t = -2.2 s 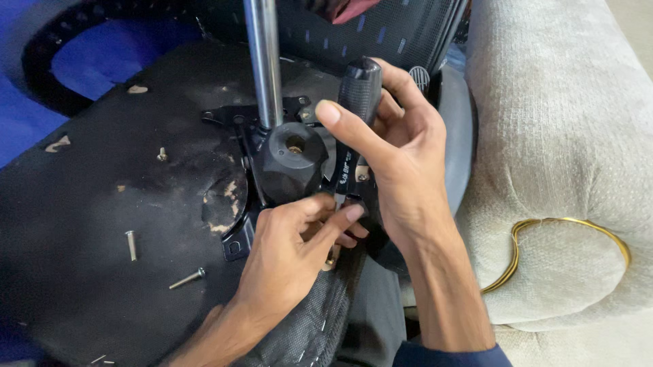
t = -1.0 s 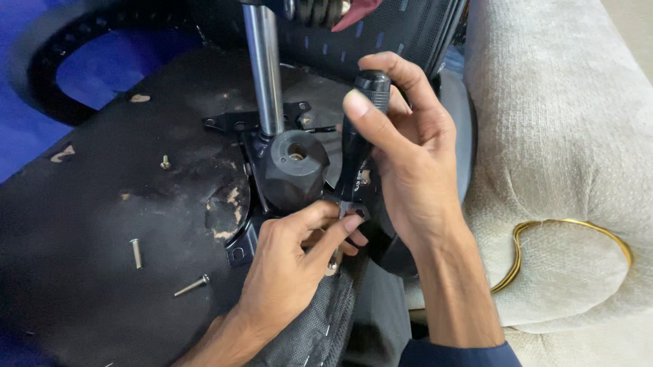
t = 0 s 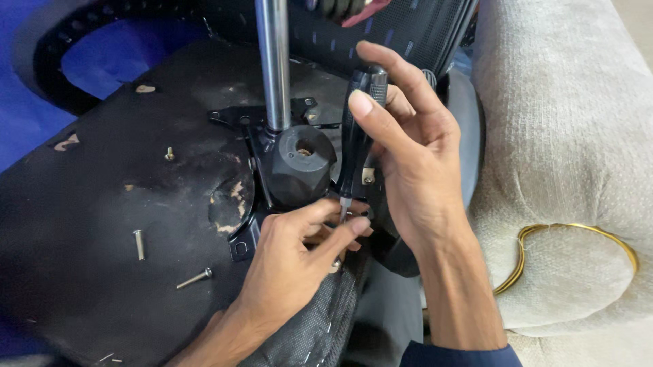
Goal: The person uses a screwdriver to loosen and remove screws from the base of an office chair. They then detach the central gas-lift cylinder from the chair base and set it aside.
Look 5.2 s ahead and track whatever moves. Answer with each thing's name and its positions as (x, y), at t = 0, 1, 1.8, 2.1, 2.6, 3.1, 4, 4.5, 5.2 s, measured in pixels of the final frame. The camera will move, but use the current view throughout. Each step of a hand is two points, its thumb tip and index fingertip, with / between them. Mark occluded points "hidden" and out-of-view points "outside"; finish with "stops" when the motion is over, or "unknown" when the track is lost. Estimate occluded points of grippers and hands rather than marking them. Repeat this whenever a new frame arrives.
left hand: (358, 227)/(363, 208) (353, 215)/(363, 204) (354, 219)/(363, 211) (356, 226)/(357, 207) (355, 228)/(358, 212) (360, 220)/(359, 208) (348, 215)/(356, 204) (349, 220)/(357, 208) (351, 220)/(358, 210)
right hand: (356, 101)/(362, 46) (362, 96)/(361, 38) (377, 90)/(367, 48) (354, 103)/(360, 44) (372, 99)/(368, 46) (380, 95)/(371, 39) (388, 94)/(369, 47) (370, 94)/(362, 57) (388, 99)/(372, 51)

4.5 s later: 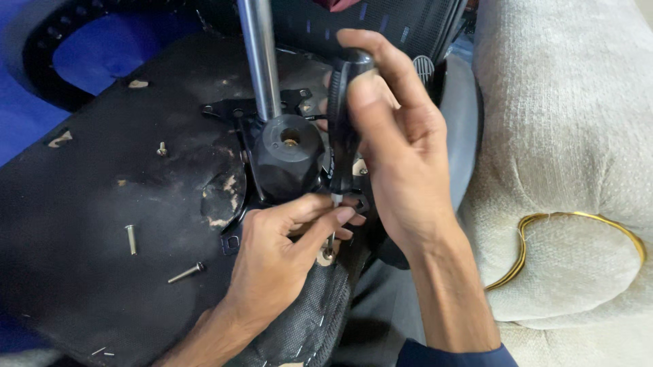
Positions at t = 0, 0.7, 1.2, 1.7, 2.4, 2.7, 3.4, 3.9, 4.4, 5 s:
right hand: (356, 79)/(348, 42) (376, 85)/(360, 35) (353, 94)/(356, 41) (385, 73)/(363, 37) (358, 90)/(361, 31) (381, 82)/(361, 48) (360, 89)/(355, 44) (358, 91)/(349, 36) (385, 73)/(348, 31) (346, 84)/(330, 49)

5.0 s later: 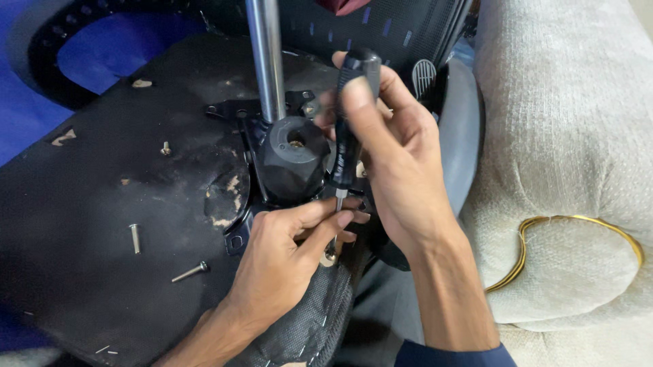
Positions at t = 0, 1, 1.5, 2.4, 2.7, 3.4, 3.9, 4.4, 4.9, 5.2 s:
right hand: (349, 85)/(333, 51) (359, 98)/(352, 62) (371, 74)/(347, 31) (379, 71)/(336, 51) (359, 88)/(334, 68) (345, 107)/(348, 63) (360, 102)/(347, 73) (366, 90)/(343, 63) (373, 82)/(339, 55) (359, 82)/(335, 54)

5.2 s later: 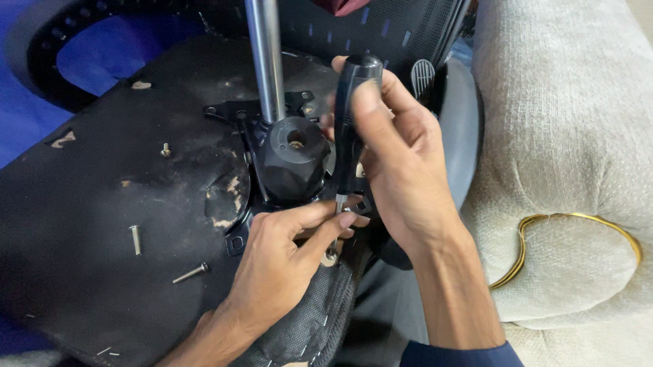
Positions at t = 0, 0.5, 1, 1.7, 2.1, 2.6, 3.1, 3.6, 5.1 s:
right hand: (357, 81)/(333, 54) (342, 110)/(358, 57) (348, 104)/(352, 53) (338, 111)/(341, 56) (342, 111)/(341, 60) (348, 102)/(339, 50) (362, 100)/(335, 67) (363, 96)/(334, 63) (389, 88)/(335, 77)

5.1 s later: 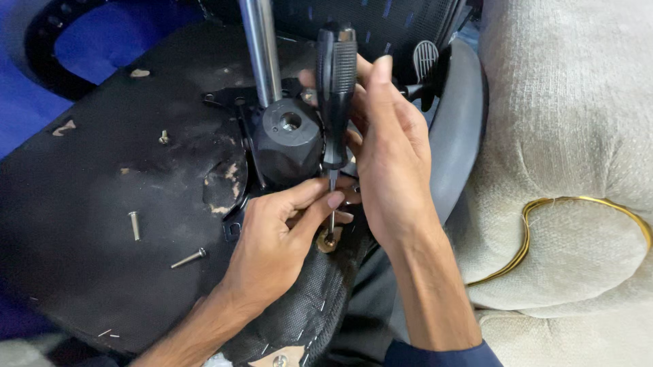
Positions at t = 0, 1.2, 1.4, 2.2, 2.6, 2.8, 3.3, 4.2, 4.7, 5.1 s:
left hand: (340, 198)/(351, 183) (337, 204)/(345, 180) (338, 198)/(349, 186) (336, 199)/(348, 185) (334, 198)/(345, 191) (339, 199)/(346, 191) (339, 206)/(342, 197) (336, 195)/(350, 197) (338, 199)/(350, 195) (338, 200)/(342, 187)
right hand: (380, 59)/(326, 54) (352, 69)/(327, 58) (343, 72)/(317, 65) (356, 65)/(333, 41) (361, 66)/(326, 59) (334, 80)/(336, 47) (333, 79)/(336, 50) (357, 65)/(322, 53) (379, 63)/(324, 52) (341, 82)/(339, 50)

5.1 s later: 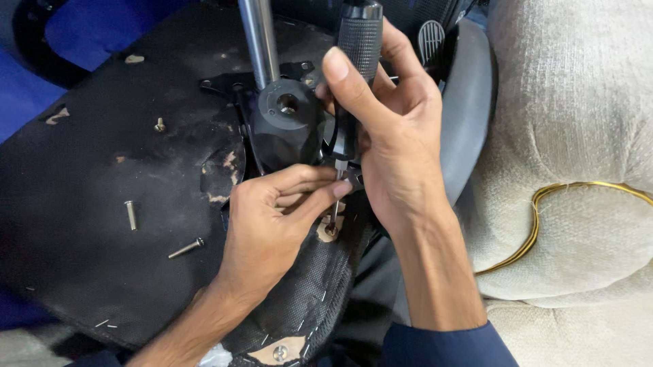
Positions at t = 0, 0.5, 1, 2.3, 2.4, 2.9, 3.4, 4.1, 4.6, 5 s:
left hand: (340, 187)/(345, 174) (340, 187)/(344, 172) (339, 186)/(344, 169) (342, 183)/(358, 178) (340, 181)/(359, 177) (335, 180)/(350, 177) (325, 170)/(302, 129) (355, 161)/(351, 146) (324, 151)/(356, 158) (330, 155)/(358, 172)
right hand: (347, 55)/(344, 23) (343, 64)/(345, 21) (342, 66)/(336, 41) (405, 34)/(342, 35) (383, 40)/(339, 33) (375, 52)/(331, 18) (344, 63)/(368, 26) (367, 35)/(356, 4) (370, 29)/(330, 27) (380, 18)/(333, 20)

